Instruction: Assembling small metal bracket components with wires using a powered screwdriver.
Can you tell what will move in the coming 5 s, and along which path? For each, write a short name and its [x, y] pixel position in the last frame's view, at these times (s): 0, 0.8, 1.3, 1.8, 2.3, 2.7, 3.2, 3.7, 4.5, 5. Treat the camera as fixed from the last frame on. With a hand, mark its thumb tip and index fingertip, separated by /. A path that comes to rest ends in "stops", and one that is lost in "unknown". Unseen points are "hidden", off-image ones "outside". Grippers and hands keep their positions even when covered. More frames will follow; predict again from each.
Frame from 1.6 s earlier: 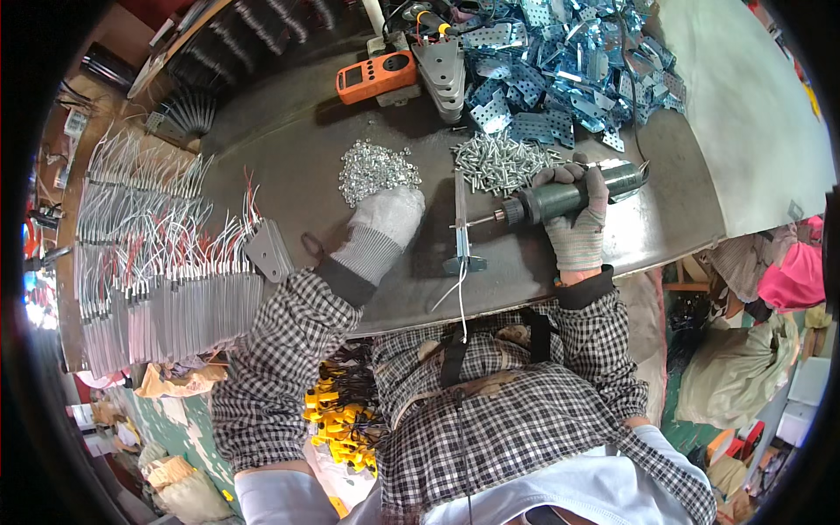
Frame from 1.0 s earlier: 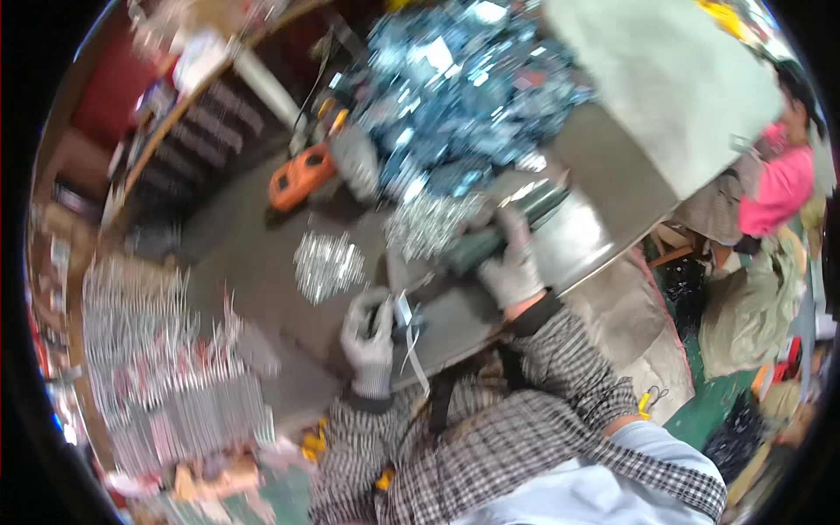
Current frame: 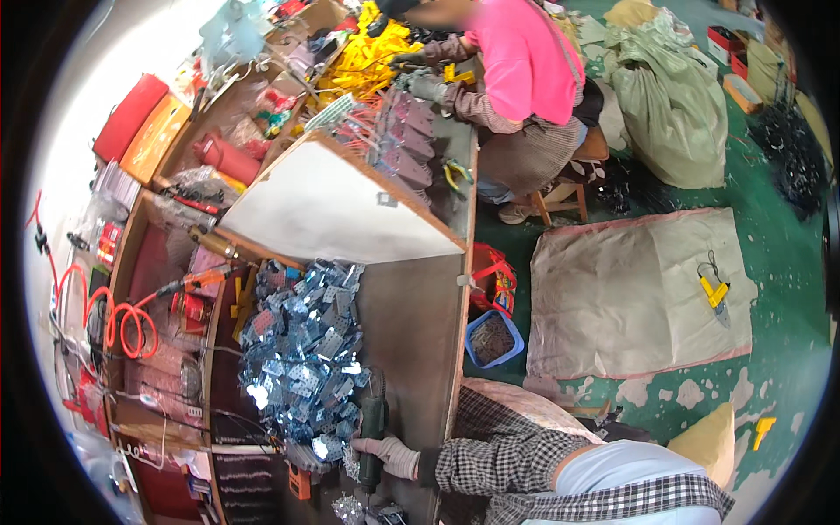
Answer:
dark green electric screwdriver: [371, 436] [355, 460] [348, 465] [306, 492] [409, 306] [374, 371] stops
gray tapered plate assembly with wires: hidden [373, 507] [375, 503] [355, 518] [386, 502] outside stops
blue perforated metal bracket: hidden hidden hidden hidden hidden hidden hidden hidden [320, 465] [358, 508]
left hand: [364, 502]/[356, 501] [389, 509]/[379, 509] [388, 501]/[389, 495] [379, 516]/[367, 506] [390, 507]/[369, 488] outside unknown
right hand: [354, 443]/[353, 443] [359, 433]/[361, 428] [351, 439]/[353, 429] [318, 470]/[309, 454] [424, 303]/[415, 277] [375, 363]/[350, 352] [372, 419]/[351, 414] [349, 415]/[338, 414] [318, 457]/[313, 454] [396, 442]/[387, 444]

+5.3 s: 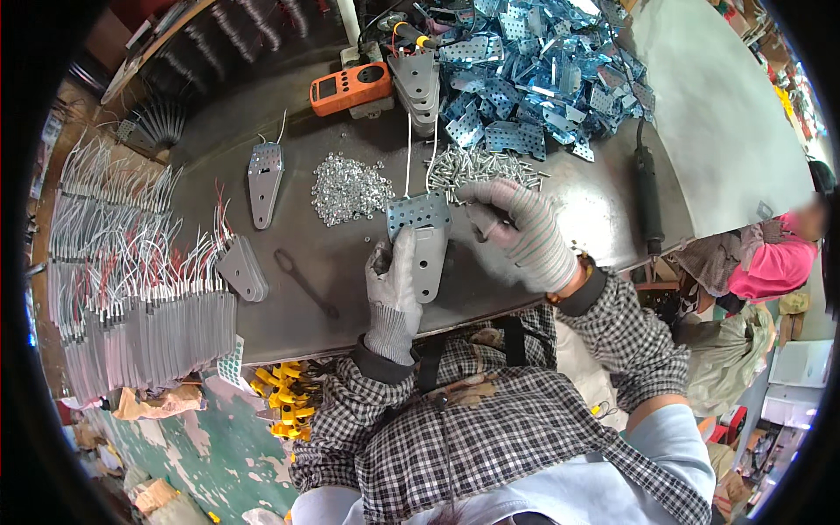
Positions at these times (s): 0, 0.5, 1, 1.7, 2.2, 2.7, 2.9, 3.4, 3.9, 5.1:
gray tapered plate with white wires: [425, 255] [420, 262] [453, 254] [570, 183] [551, 205] [525, 215] [489, 228] [470, 234] [440, 241] [446, 234]
blue perforated metal bracket: [417, 214] [412, 220] [452, 210] [564, 143] [548, 164] hidden hidden hidden hidden [445, 214]
blue perforated metal bracket: hidden hidden hidden hidden hidden [500, 181] [467, 195] [449, 202] hidden hidden
left hand: [404, 230]/[423, 228] [399, 232]/[425, 232] [439, 229]/[454, 230] [518, 174]/[509, 170] [480, 137]/[479, 124] [467, 171]/[466, 164] [435, 201]/[439, 188] [415, 207]/[418, 192] [438, 189]/[432, 191] [436, 236]/[435, 218]
right hand: [473, 222]/[468, 200] [471, 216]/[484, 204] [515, 189]/[508, 170] [558, 224]/[570, 154] [558, 242]/[558, 173] [540, 252]/[533, 185] [506, 261]/[493, 187] [486, 274]/[475, 198] [456, 277]/[454, 212] [454, 276]/[463, 213]

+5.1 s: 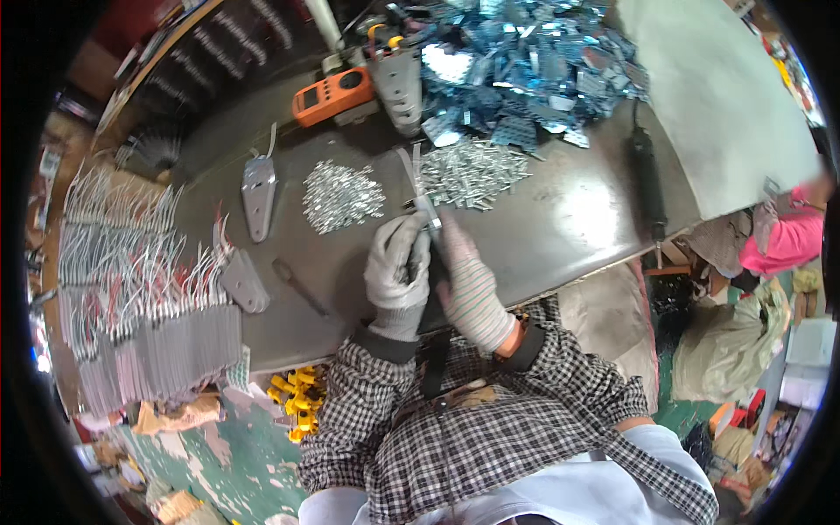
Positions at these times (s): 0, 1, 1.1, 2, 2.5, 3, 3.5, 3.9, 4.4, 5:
dark green electric screwdriver: [647, 182] [557, 193] [557, 193] [551, 199] [548, 188] [559, 197] [540, 198] stops
gray tapered plate with white wires: [434, 234] [439, 253] [439, 253] [438, 246] [438, 254] [433, 244] [433, 249] [431, 241] stops
blue perforated metal bracket: [432, 214] [430, 217] [431, 217] [433, 221] [428, 217] [448, 268] stops
left hand: [425, 237]/[421, 219] [419, 241]/[425, 223] [419, 241]/[425, 223] [447, 248]/[422, 219] [435, 223]/[425, 235] [435, 283]/[423, 283] [450, 274]/[428, 226] [372, 228]/[374, 219] [380, 231]/[397, 236] [418, 258]/[407, 242]
right hand: [447, 275]/[449, 212] [577, 168]/[567, 156] [576, 168]/[567, 157] [568, 175]/[558, 162] [573, 169]/[557, 151] [587, 175]/[567, 154] [565, 175]/[548, 156] [563, 175]/[547, 156] [559, 174]/[545, 158] [560, 176]/[547, 164]

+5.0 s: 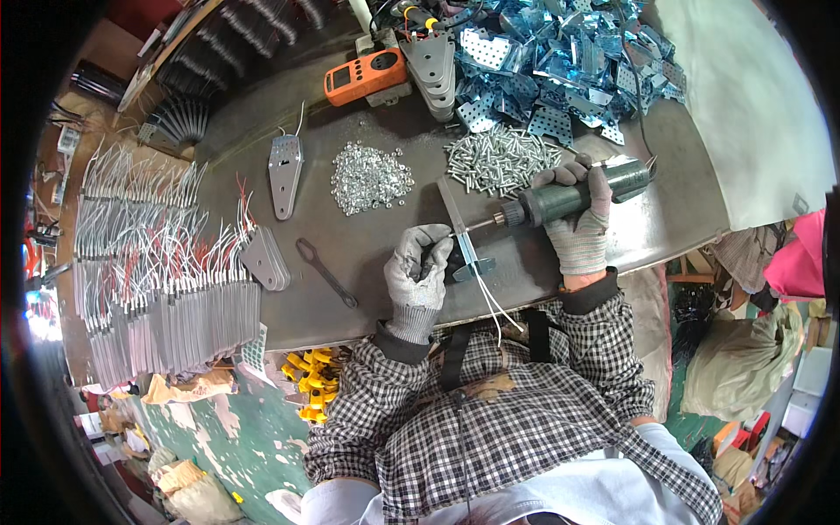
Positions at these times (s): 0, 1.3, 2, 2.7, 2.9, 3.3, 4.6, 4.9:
dark green electric screwdriver: [575, 196] [624, 146] [677, 170] stops
gray tapered plate with white wires: [459, 231] [476, 252] [551, 197] [282, 140] [264, 155] [279, 173] stops
blue perforated metal bracket: [476, 260] [492, 275] [573, 192] [281, 119] [261, 138] [276, 148] stops
left hand: [447, 245]/[438, 228] [418, 262]/[434, 245] [524, 221]/[532, 159] [273, 150]/[274, 138] [289, 163]/[252, 145] [295, 213]/[249, 193] [454, 226]/[477, 214] [450, 220]/[472, 207]
right hand: [598, 172]/[586, 159] [627, 187]/[549, 108] [632, 162]/[642, 134] [534, 204]/[537, 178] [524, 206]/[520, 187] [535, 207]/[529, 191] [551, 122]/[562, 120] [581, 130]/[582, 117]

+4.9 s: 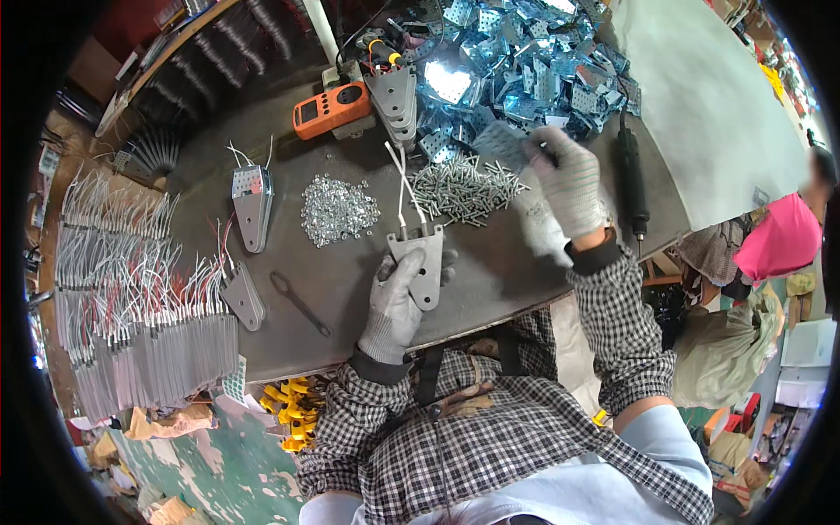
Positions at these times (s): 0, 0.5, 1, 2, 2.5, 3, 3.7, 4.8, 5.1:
gray tapered plate with white wires: [420, 264] [402, 268] [407, 267] [402, 278] [435, 278] [471, 227] [523, 225] [437, 250] [429, 253]
blue perforated metal bracket: [503, 144] [390, 236] [408, 240] [393, 238] [427, 229] [458, 197] hidden hidden hidden
blue perforated metal bracket: hidden hidden hidden hidden hidden hidden [499, 191] [420, 222] hidden
left hand: [415, 248]/[435, 234] [395, 246]/[410, 240] [404, 253]/[400, 244] [382, 259]/[407, 253] [424, 257]/[434, 249] [489, 269]/[477, 259] [469, 177]/[465, 170] [407, 215]/[403, 198] [416, 208]/[411, 212]
right hand: [535, 154]/[536, 141] [487, 226]/[486, 221] [435, 255]/[445, 241] [499, 232]/[496, 219] [435, 256]/[420, 239] [487, 265]/[466, 206] [540, 256]/[532, 187] [448, 284]/[444, 215] [444, 294]/[436, 226]

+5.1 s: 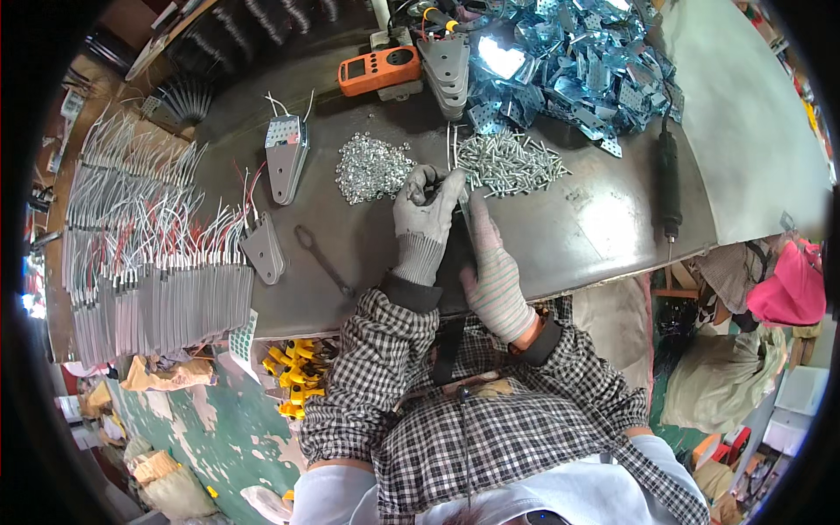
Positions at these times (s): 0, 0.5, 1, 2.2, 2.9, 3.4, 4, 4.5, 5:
dark green electric screwdriver: [669, 184] [669, 184] [669, 184] [669, 184] [679, 173] [603, 183] [585, 183] stops
left hand: [461, 175]/[454, 180] [386, 205]/[389, 199] [425, 214]/[429, 211] [458, 222]/[451, 209] [454, 220]/[462, 203] [453, 224]/[459, 207] [448, 230]/[442, 201] [449, 230]/[443, 208] [451, 231]/[445, 212]
right hand: [476, 268]/[480, 197] [476, 271]/[469, 201] [475, 265]/[489, 196] [477, 266]/[486, 193] [673, 195]/[689, 183] [625, 165]/[610, 150] [600, 160]/[595, 156] stops

